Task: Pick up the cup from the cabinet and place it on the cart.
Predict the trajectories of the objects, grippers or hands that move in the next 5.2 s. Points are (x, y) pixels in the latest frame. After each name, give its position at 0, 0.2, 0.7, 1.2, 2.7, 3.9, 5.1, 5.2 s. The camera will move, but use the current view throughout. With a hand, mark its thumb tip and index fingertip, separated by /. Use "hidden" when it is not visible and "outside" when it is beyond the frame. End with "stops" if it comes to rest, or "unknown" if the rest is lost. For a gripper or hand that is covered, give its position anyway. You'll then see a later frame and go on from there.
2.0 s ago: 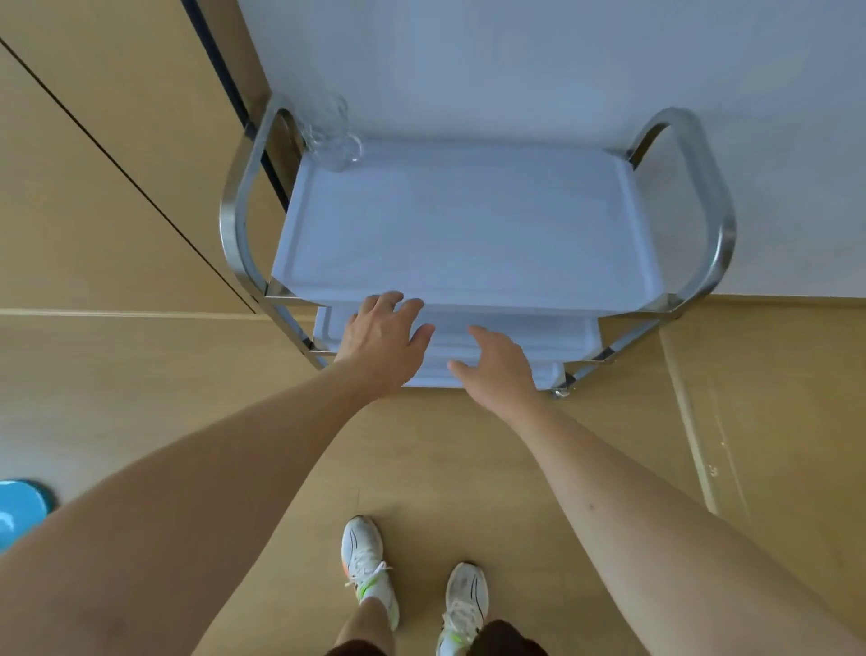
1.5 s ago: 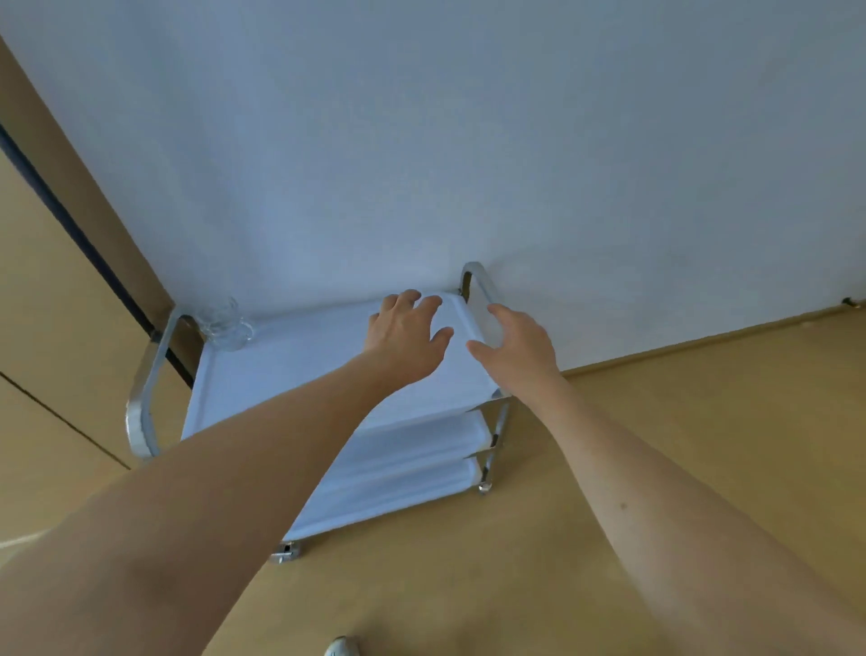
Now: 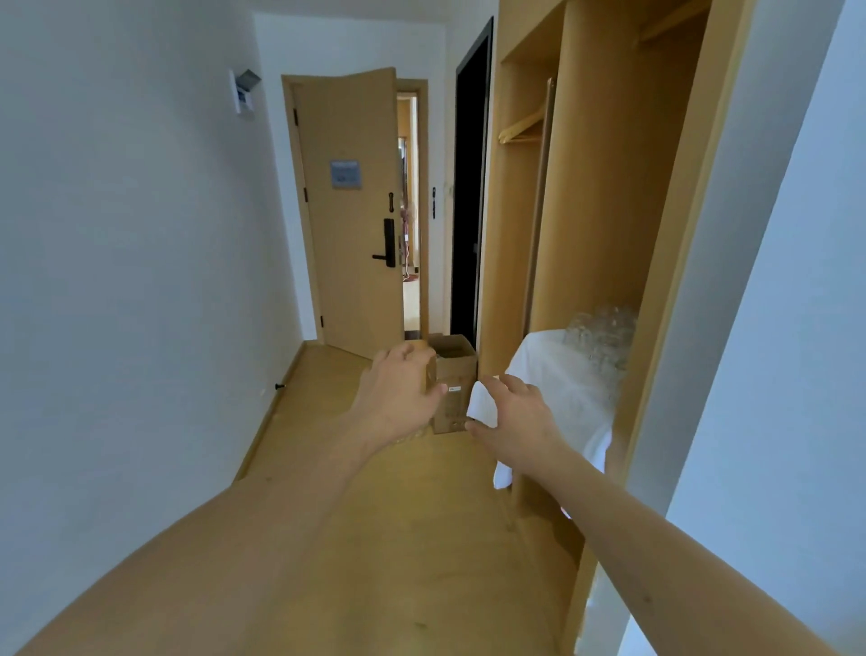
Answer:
left hand: (443, 383)/(430, 348) (451, 367)/(446, 340) (452, 313)/(453, 294) (489, 299)/(494, 285) (607, 294)/(621, 287) (694, 333)/(713, 324) (679, 307)/(715, 299) (679, 294)/(713, 284)
right hand: (467, 419)/(482, 380) (476, 391)/(487, 359) (464, 333)/(482, 315) (498, 318)/(517, 301) (604, 302)/(628, 298) (694, 333)/(724, 332) (707, 318)/(745, 304) (709, 309)/(748, 293)

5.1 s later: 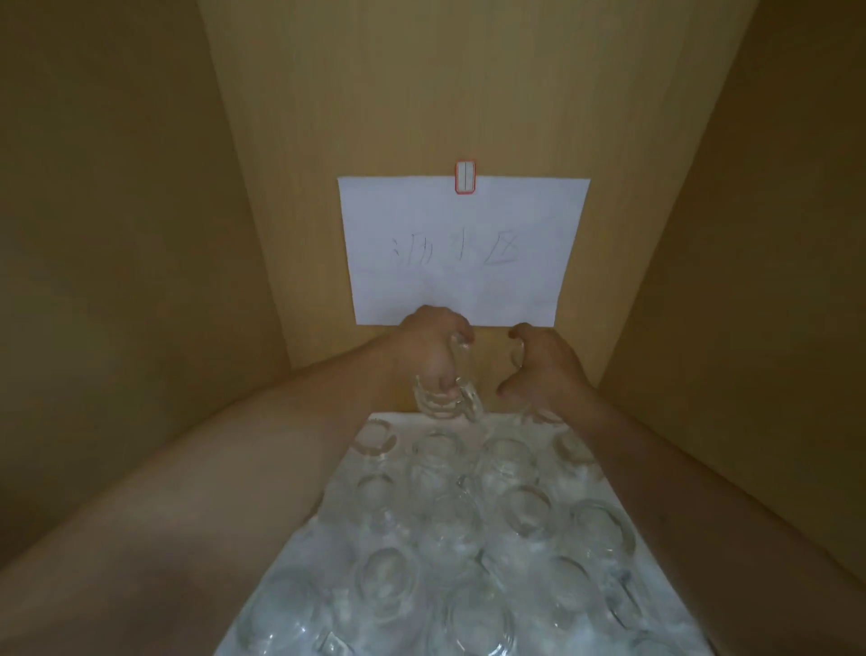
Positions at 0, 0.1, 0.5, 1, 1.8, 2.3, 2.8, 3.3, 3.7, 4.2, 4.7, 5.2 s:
dimpled glass mug with handle: (441, 379) (442, 363) (446, 302) (490, 469) hidden hidden hidden hidden hidden hidden hidden hidden
smooth clear glass tumbler: (522, 368) (525, 358) (593, 347) (746, 584) hidden hidden hidden hidden hidden hidden hidden hidden
left hand: (454, 401)/(469, 343) (453, 383)/(465, 322) (476, 285)/(399, 260) (450, 494)/(484, 421) unknown
right hand: (502, 389)/(511, 329) (510, 378)/(527, 316) (560, 362)/(603, 383) outside/(808, 615) unknown

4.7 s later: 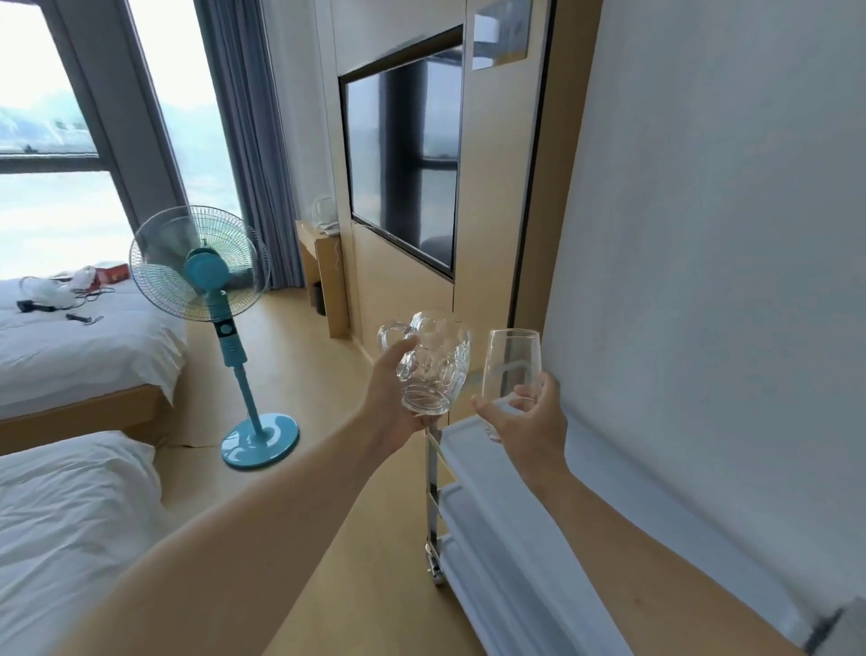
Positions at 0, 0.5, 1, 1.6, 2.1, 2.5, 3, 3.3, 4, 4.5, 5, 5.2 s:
dimpled glass mug with handle: (434, 364) (473, 370) (509, 412) (544, 432) (556, 449) (553, 462) (550, 467) (534, 462) (536, 461) (574, 435) (577, 420) (577, 417)
smooth clear glass tumbler: (511, 380) (525, 387) (563, 437) (594, 455) (593, 468) (591, 474) (585, 480) (578, 485) (577, 483) (585, 485) stops
left hand: (422, 345)/(443, 363) (466, 349)/(471, 364) (512, 390)/(502, 399) (553, 423)/(532, 410) (558, 451)/(543, 418) (550, 464)/(538, 429) (541, 468)/(534, 433) (532, 479)/(518, 429) (516, 455)/(553, 431) (568, 434)/(578, 404) (585, 422)/(578, 397) (585, 418)/(575, 394)
right hand: (476, 394)/(532, 367) (493, 392)/(542, 380) (531, 434)/(582, 437) (560, 455)/(603, 461) (558, 466)/(598, 468) (554, 472)/(596, 475) (550, 474)/(595, 482) (548, 479)/(592, 487) (548, 479)/(592, 486) (554, 480)/(598, 489) stops

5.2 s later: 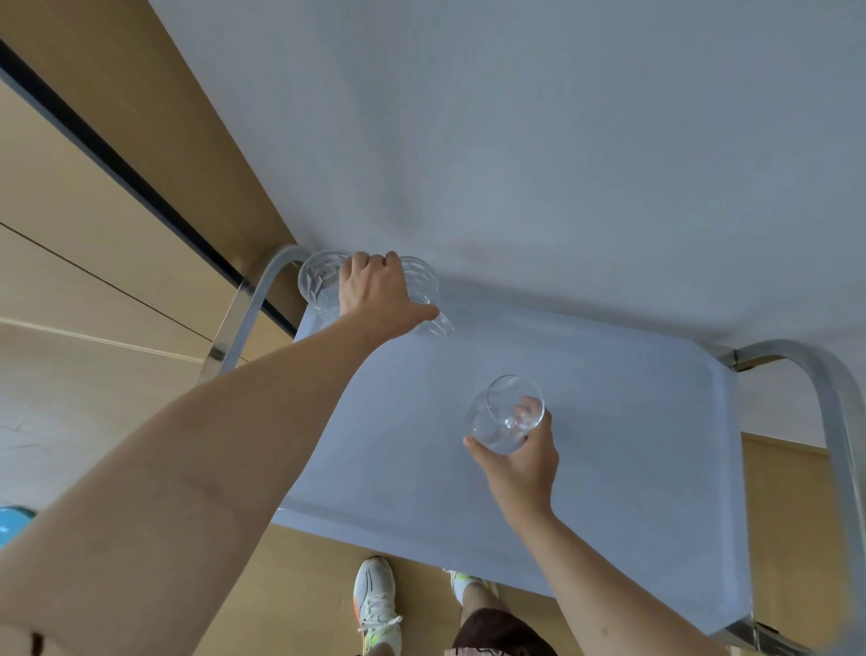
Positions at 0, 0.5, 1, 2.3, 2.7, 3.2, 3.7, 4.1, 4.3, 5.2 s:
smooth clear glass tumbler: (506, 413) (498, 411) (488, 416) (483, 406) (445, 482) (426, 651) outside outside outside (381, 582)
left hand: (436, 308)/(391, 265) (434, 312)/(385, 248) (408, 326)/(395, 251) (401, 335)/(384, 260) (379, 405)/(363, 328) (365, 502)/(347, 419) outside/(358, 598) outside/(341, 598) (349, 634)/(335, 572) (379, 500)/(367, 465)
right hand: (467, 440)/(519, 400) (462, 441)/(512, 398) (451, 439)/(507, 398) (446, 429)/(503, 386) (423, 473)/(490, 424) (412, 571)/(489, 512) outside outside outside/(410, 634) (379, 529)/(418, 499)

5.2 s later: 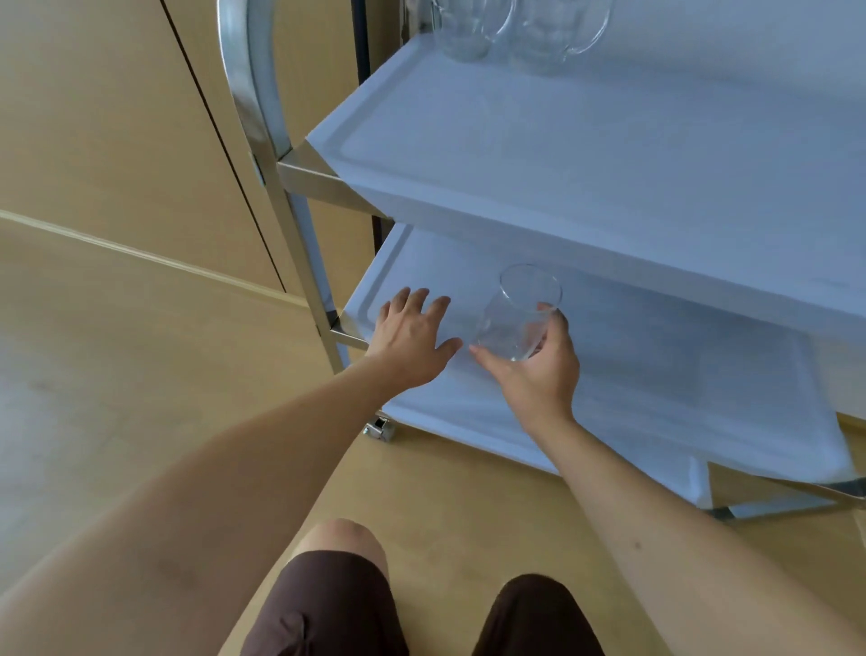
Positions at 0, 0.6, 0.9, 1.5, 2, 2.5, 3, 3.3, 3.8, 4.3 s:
smooth clear glass tumbler: (518, 312) (517, 292) (507, 269) (481, 220) (471, 206) (471, 209) (471, 209) hidden hidden hidden
left hand: (456, 336)/(440, 294) (463, 287)/(449, 266) (456, 266)/(444, 259) (457, 265)/(442, 263) (456, 265)/(443, 263) (456, 265)/(442, 263) (457, 267)/(441, 268) (453, 313)/(444, 300) (466, 398)/(455, 362) outside
right hand: (468, 344)/(529, 309) (481, 294)/(541, 256) (480, 270)/(535, 240) (469, 215)/(513, 196) (462, 203)/(507, 182) (459, 217)/(507, 194) (475, 272)/(490, 253) (480, 325)/(491, 321) (528, 444)/(545, 402) outside

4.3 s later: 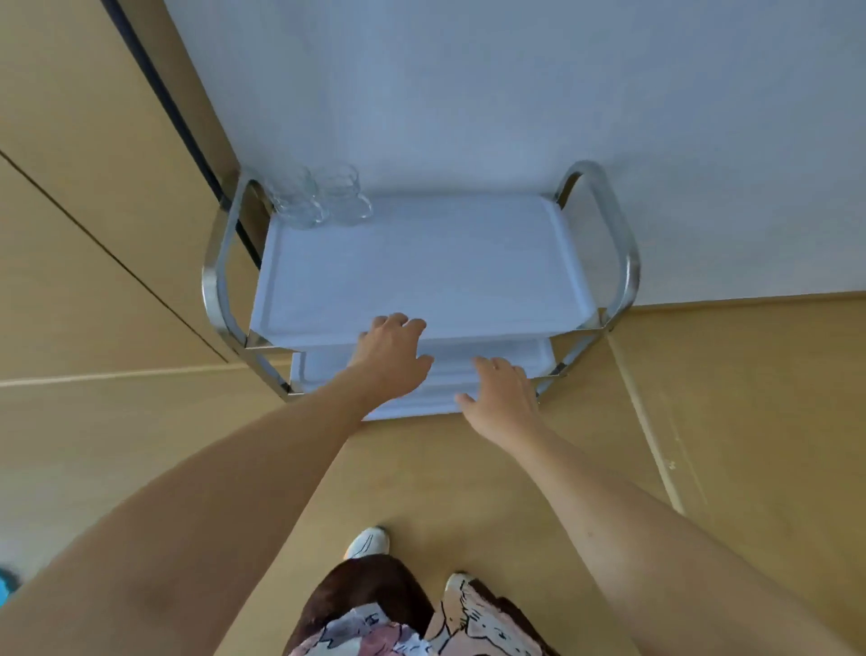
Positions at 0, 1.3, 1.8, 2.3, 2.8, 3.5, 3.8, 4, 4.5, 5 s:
left hand: (428, 351)/(418, 322) outside outside outside outside unknown
right hand: (460, 387)/(477, 355) outside outside outside outside unknown

